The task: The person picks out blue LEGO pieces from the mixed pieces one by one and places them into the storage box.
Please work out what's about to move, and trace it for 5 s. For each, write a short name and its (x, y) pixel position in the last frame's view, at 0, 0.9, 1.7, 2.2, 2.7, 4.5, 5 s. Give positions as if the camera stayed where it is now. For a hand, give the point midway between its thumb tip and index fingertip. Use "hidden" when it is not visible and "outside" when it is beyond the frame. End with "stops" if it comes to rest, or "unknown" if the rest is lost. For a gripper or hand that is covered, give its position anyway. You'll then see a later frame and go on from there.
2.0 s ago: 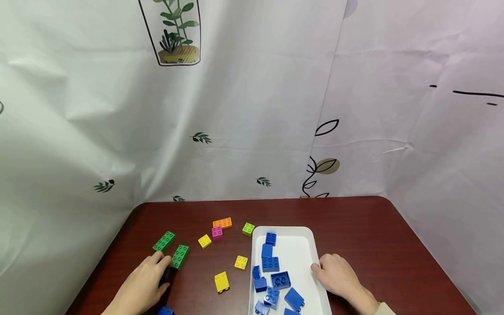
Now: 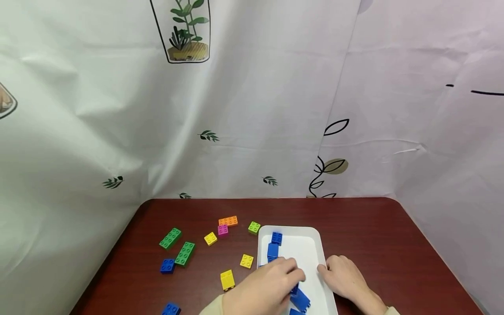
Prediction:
left hand: (298, 297) outside outside outside (321, 313) unknown

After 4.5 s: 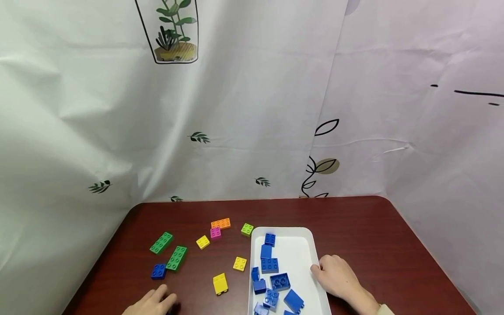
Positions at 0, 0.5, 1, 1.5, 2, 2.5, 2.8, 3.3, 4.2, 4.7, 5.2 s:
blue LEGO brick: hidden hidden (185, 310) (220, 296) (255, 275) (275, 263) (282, 263) (289, 262) (297, 268) stops

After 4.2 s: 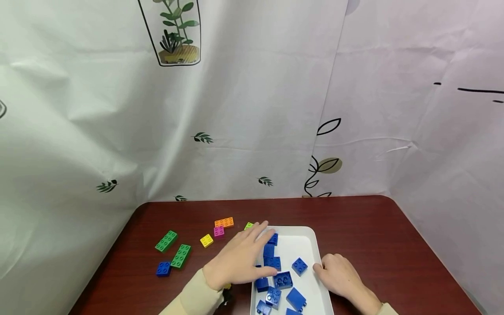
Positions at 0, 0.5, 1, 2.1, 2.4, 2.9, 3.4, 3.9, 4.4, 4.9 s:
square blue LEGO brick: (163, 270) (163, 270) hidden (166, 270) (164, 268) (174, 261) (202, 250) (242, 247) (270, 251) (283, 256)
left hand: (273, 254) (231, 251) (196, 259) (163, 276) (162, 276) (171, 266) (200, 254) (241, 251) (271, 255) (284, 259)

